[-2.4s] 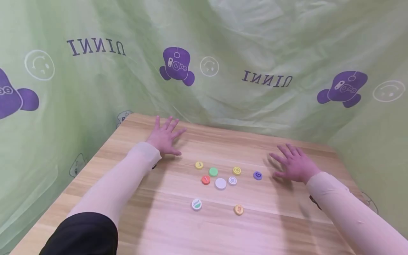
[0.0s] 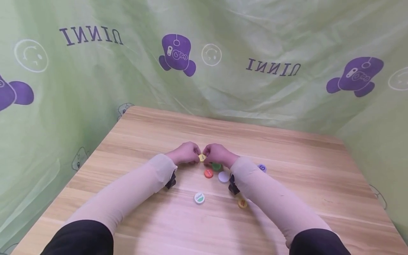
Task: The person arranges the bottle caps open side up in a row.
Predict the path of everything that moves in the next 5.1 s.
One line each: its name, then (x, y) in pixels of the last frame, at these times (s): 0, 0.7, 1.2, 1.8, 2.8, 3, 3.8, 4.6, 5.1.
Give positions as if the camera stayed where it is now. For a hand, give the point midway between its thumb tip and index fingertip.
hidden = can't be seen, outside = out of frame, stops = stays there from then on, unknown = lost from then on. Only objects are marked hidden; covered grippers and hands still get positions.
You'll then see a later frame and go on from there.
yellow bottle cap: (202, 157) (203, 153) (201, 142) (198, 138) stops
green bottle cap: (217, 166) (217, 166) (217, 166) (217, 166) (217, 166) (217, 166) (217, 166) (216, 162) (215, 152)
left hand: (198, 160) (200, 155) (199, 142) (195, 134) (194, 133) (195, 135) (214, 162) (216, 160) (213, 152)
right hand: (204, 161) (203, 157) (203, 144) (201, 137) (201, 141) (206, 140) (220, 164) (219, 166) (216, 153)

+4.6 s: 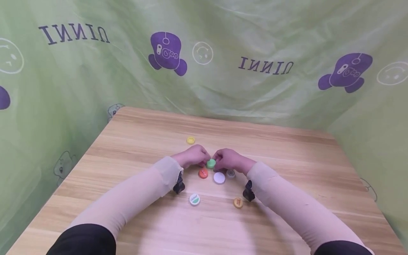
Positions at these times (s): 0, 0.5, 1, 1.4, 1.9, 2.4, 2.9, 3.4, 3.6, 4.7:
green bottle cap: (211, 164) (209, 153) (204, 141) (200, 135) (199, 134) (201, 138) stops
left hand: (210, 161) (207, 153) (202, 141) (198, 132) (194, 128) (199, 132) (195, 131) (191, 131) (190, 133) (201, 172)
right hand: (214, 167) (211, 154) (206, 144) (203, 136) (203, 135) (205, 139) (204, 140) (202, 141) (203, 141) (207, 171)

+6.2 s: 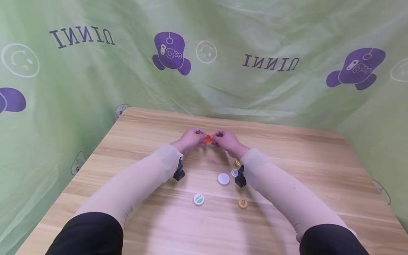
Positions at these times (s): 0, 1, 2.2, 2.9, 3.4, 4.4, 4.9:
yellow bottle cap with dark print: (238, 163) (238, 163) (238, 163) (238, 163) (238, 162) (231, 146) (225, 140)
left hand: (207, 137) (212, 136) (210, 134) (231, 154) (236, 159) (229, 145) (223, 135)
right hand: (212, 139) (217, 138) (217, 139) (239, 152) (240, 165) (233, 148) (228, 142)

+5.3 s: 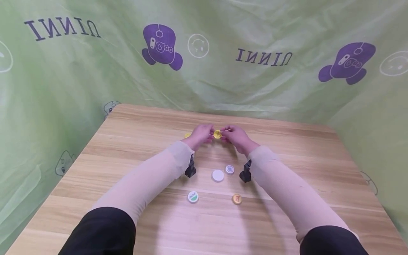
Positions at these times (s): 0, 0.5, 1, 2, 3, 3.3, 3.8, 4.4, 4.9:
small white bottle cap with blue print: (229, 169) (229, 169) (229, 169) (229, 169) (229, 169) (229, 169) (230, 168) (227, 158) (225, 148)
left hand: (214, 128) (211, 126) (214, 129) (213, 131) (228, 159) (228, 162) (230, 165) (227, 157) (224, 147)
right hand: (221, 133) (218, 133) (218, 137) (218, 137) (232, 160) (235, 167) (231, 171) (230, 160) (227, 149)

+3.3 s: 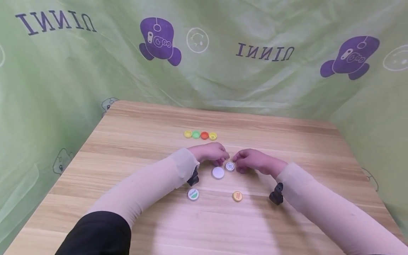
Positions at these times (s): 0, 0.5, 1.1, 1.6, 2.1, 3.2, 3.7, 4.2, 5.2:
small white bottle cap with blue print: (230, 166) (230, 165) (227, 155) (225, 145) (226, 144) (224, 134) (225, 133) (227, 137) (221, 136)
left hand: (228, 160) (230, 163) (227, 155) (225, 144) (227, 143) (222, 129) (222, 127) (228, 129) (220, 125)
right hand: (235, 165) (232, 169) (230, 157) (228, 147) (227, 140) (227, 131) (228, 131) (229, 135) (225, 136)

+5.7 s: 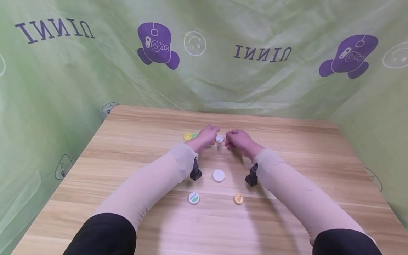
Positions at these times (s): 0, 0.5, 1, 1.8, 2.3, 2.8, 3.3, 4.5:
blue bottle cap: hidden (257, 161) (257, 161) (252, 160) (250, 157) (247, 144) (243, 139) (233, 137)
left hand: (218, 129) (233, 144) (253, 158) (253, 161) (251, 159) (246, 143) (242, 136) (233, 129)
right hand: (226, 137) (240, 143) (260, 154) (252, 160) (250, 159) (248, 146) (245, 138) (236, 134)

